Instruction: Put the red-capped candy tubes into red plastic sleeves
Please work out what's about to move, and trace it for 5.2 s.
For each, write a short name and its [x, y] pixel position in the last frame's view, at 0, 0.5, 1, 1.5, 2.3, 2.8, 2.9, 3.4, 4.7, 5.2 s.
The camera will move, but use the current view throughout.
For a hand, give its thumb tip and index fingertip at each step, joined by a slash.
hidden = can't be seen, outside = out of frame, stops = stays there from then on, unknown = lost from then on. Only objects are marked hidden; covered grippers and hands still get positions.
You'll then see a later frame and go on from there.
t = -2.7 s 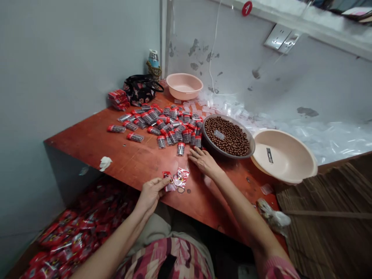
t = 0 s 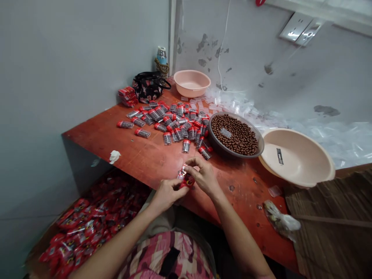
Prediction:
red-capped candy tube: [184, 185] [178, 181] [179, 182] [179, 180] [130, 189] hidden hidden hidden hidden hidden
red plastic sleeve: [187, 180] [175, 164] [176, 166] [175, 165] [130, 186] hidden hidden hidden hidden hidden
red-capped candy tube: [204, 153] [204, 153] [204, 153] [204, 153] [204, 153] [204, 153] [204, 153] [204, 153] [202, 151] [185, 178]
red plastic sleeve: hidden hidden hidden hidden hidden [187, 171] [187, 171] [187, 173] [178, 170] [169, 163]
left hand: [186, 187]/[185, 193] [176, 170]/[180, 173] [179, 175]/[184, 176] [175, 173]/[179, 176] [131, 204]/[138, 200] [186, 175]/[188, 168] [185, 175]/[188, 169] [184, 173]/[187, 171] [181, 172]/[181, 175] [171, 165]/[170, 166]
right hand: [186, 167]/[184, 165] [182, 187]/[184, 181] [184, 187]/[183, 185] [184, 184]/[184, 182] [175, 183]/[179, 180] [193, 179]/[192, 181] [196, 175]/[195, 178] [194, 174]/[194, 169] [201, 156]/[204, 153] [188, 183]/[185, 180]

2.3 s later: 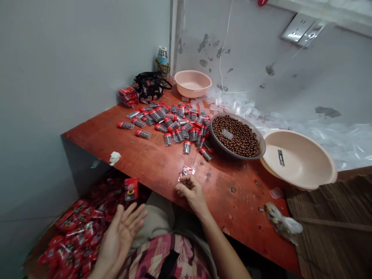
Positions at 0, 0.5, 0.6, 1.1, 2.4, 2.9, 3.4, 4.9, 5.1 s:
red-capped candy tube: [205, 154] [205, 154] [205, 154] [205, 154] [204, 152] [187, 179] [185, 181] [182, 180] [174, 178]
red plastic sleeve: hidden [188, 172] [188, 172] [189, 175] [180, 171] [171, 164] [177, 164] [179, 166] [172, 173]
left hand: [132, 205]/[140, 202] [187, 176]/[190, 169] [186, 176]/[190, 170] [186, 175]/[189, 172] [183, 173]/[183, 176] [173, 166]/[172, 167] [179, 165]/[179, 169] [184, 176]/[187, 178] [176, 184]/[178, 187]
right hand: [177, 185]/[181, 181] [195, 180]/[194, 183] [198, 177]/[197, 179] [196, 175]/[196, 171] [203, 157]/[206, 154] [190, 185]/[187, 182] [186, 187]/[185, 186] [188, 186]/[189, 182] [180, 185]/[184, 184]

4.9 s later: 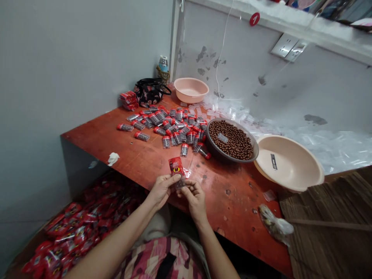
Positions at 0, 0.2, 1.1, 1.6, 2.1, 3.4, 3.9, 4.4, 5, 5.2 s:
red-capped candy tube: [179, 181] [171, 178] hidden hidden hidden hidden hidden hidden hidden hidden
red plastic sleeve: [176, 167] [169, 174] hidden hidden hidden hidden hidden hidden hidden hidden
red-capped candy tube: [205, 153] [205, 153] [205, 153] [205, 153] [202, 150] [183, 182] [185, 181] [186, 182] [185, 181] [182, 180]
red plastic sleeve: hidden hidden [186, 174] [181, 180] [169, 175] [173, 169] [179, 167] [179, 168] [178, 167] [176, 167]
left hand: [180, 176]/[183, 179] [173, 185]/[174, 188] [182, 180]/[185, 173] [179, 180]/[181, 182] [171, 176]/[171, 179] [174, 170]/[174, 171] [181, 172]/[183, 173] [184, 175]/[185, 177] [182, 175]/[184, 177] [181, 175]/[182, 179]
right hand: [184, 187]/[185, 183] [177, 185]/[180, 185] [192, 178]/[193, 174] [184, 175]/[187, 169] [202, 153]/[203, 152] [183, 188]/[184, 186] [183, 187]/[185, 183] [183, 187]/[185, 184] [182, 186]/[183, 184] [181, 186]/[181, 186]

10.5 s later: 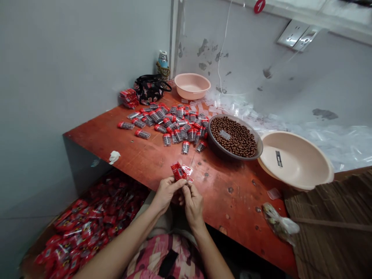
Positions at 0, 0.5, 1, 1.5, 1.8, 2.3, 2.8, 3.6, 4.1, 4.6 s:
red-capped candy tube: [183, 182] [179, 184] [176, 183] [171, 180] [158, 182] [140, 188] hidden hidden hidden hidden
red plastic sleeve: [178, 172] [176, 172] [172, 169] [168, 175] [156, 179] [137, 187] hidden hidden hidden hidden
red-capped candy tube: [185, 146] [185, 146] [185, 146] [185, 146] [185, 146] [185, 146] [185, 146] [185, 146] [183, 147] [181, 161]
red plastic sleeve: hidden hidden hidden hidden hidden hidden hidden [183, 173] [166, 171] [156, 172]
left hand: [184, 181]/[184, 186] [178, 178]/[180, 184] [176, 176]/[178, 181] [173, 181]/[176, 186] [160, 185]/[164, 187] [141, 192]/[147, 190] [181, 188]/[182, 175] [178, 181]/[175, 170] [164, 172]/[166, 173] [156, 167]/[158, 168]
right hand: [185, 186]/[182, 187] [184, 185]/[178, 192] [181, 188]/[182, 184] [177, 185]/[179, 187] [163, 185]/[167, 188] [148, 195]/[152, 193] [187, 189]/[185, 192] [190, 171]/[193, 167] [185, 147]/[188, 151] [180, 164]/[179, 164]

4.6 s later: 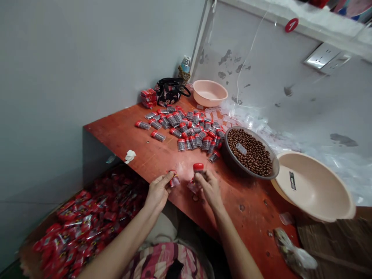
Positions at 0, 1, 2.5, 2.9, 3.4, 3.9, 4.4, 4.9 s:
red-capped candy tube: [199, 171] [195, 191] [192, 207] [192, 191] [196, 193] [197, 194] [195, 196] [192, 196]
red plastic sleeve: [173, 179] [188, 176] [195, 188] [186, 173] [188, 173] [189, 174] [187, 176] [182, 176]
left hand: [173, 173]/[174, 175] [193, 183]/[193, 184] [196, 195]/[196, 197] [190, 181]/[193, 183] [193, 185]/[194, 187] [192, 186]/[194, 189] stops
right hand: [197, 174]/[195, 174] [192, 198]/[191, 194] [205, 177]/[203, 178] [191, 201]/[192, 195] [196, 200]/[196, 198] [196, 198]/[196, 198] [195, 201]/[196, 201] [192, 201]/[192, 199]

